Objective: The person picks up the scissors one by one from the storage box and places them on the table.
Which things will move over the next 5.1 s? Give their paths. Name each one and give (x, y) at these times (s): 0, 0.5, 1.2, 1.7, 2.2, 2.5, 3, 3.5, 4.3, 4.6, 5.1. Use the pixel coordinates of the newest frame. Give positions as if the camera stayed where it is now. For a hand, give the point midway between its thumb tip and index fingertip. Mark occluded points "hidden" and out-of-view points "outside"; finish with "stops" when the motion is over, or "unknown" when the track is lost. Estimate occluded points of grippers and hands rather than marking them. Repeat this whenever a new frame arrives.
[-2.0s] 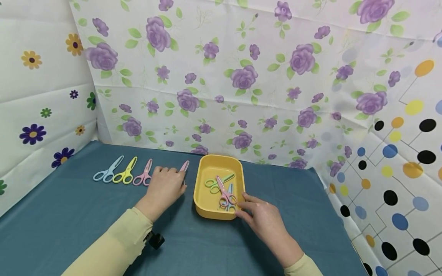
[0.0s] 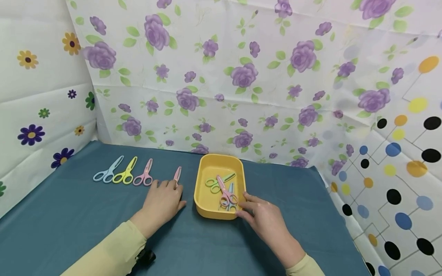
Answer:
pink scissors: (176, 179) (175, 181) (174, 180) (167, 174) (166, 173) stops
left hand: (181, 195) (183, 199) (180, 196) (177, 189) (176, 188) (175, 188) (173, 188) (172, 189) (175, 182) (186, 179) (200, 182)

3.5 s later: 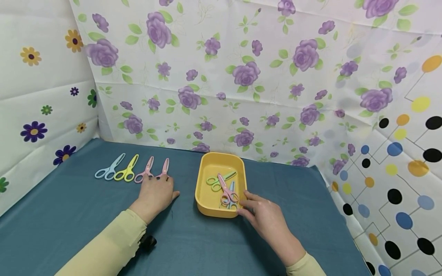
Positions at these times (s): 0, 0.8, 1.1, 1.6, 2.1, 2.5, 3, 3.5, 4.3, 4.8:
pink scissors: (226, 190) (226, 190) (226, 190) (226, 190) (226, 190) (226, 190) (226, 187) (224, 184) (222, 183) (221, 181)
left hand: (173, 187) (176, 180) (187, 177) (202, 181) (220, 186) (229, 189) (232, 194) (232, 197) (229, 195) (222, 195)

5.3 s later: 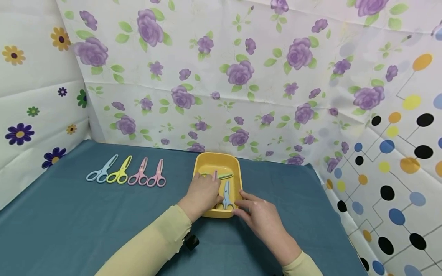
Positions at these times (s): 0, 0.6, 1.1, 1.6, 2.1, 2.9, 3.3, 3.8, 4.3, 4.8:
pink scissors: (215, 179) (214, 179) (214, 178) (215, 178) (220, 181) (219, 181) (219, 181) (218, 180) (219, 175) (213, 170)
left hand: (218, 190) (216, 195) (215, 193) (218, 194) (217, 194) (214, 193) (213, 193) (213, 192) (215, 188) (210, 185)

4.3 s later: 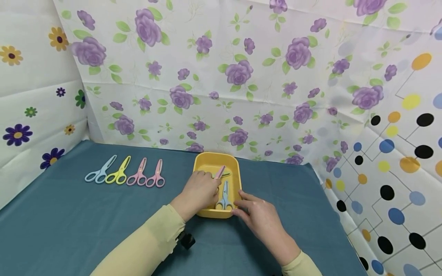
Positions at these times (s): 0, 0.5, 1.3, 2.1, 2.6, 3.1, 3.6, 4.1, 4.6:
pink scissors: (218, 176) (212, 171) (188, 173) (175, 174) (177, 181) (177, 184) stops
left hand: (214, 188) (209, 185) (187, 186) (175, 188) (176, 194) (178, 198) (179, 201) (179, 210) (183, 208)

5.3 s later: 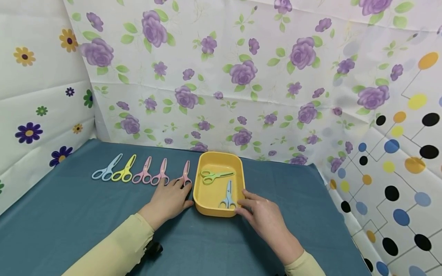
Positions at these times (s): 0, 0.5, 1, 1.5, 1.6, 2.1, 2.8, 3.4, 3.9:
left hand: (190, 191) (188, 191) (188, 191) (187, 191) (187, 191) (186, 190) (200, 181) (215, 182) unknown

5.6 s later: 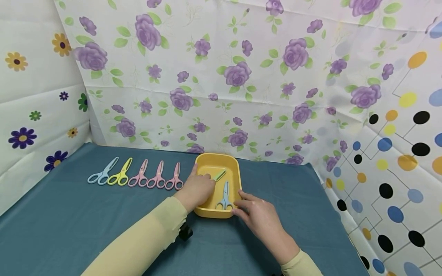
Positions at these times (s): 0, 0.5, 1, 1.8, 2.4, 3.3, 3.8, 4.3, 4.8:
green scissors: (216, 179) (216, 179) (214, 179) (215, 179) (216, 179) (215, 174) (205, 174) (190, 180) (169, 187)
left hand: (208, 186) (210, 189) (211, 190) (212, 190) (213, 188) (212, 184) (202, 184) (187, 190) (168, 197)

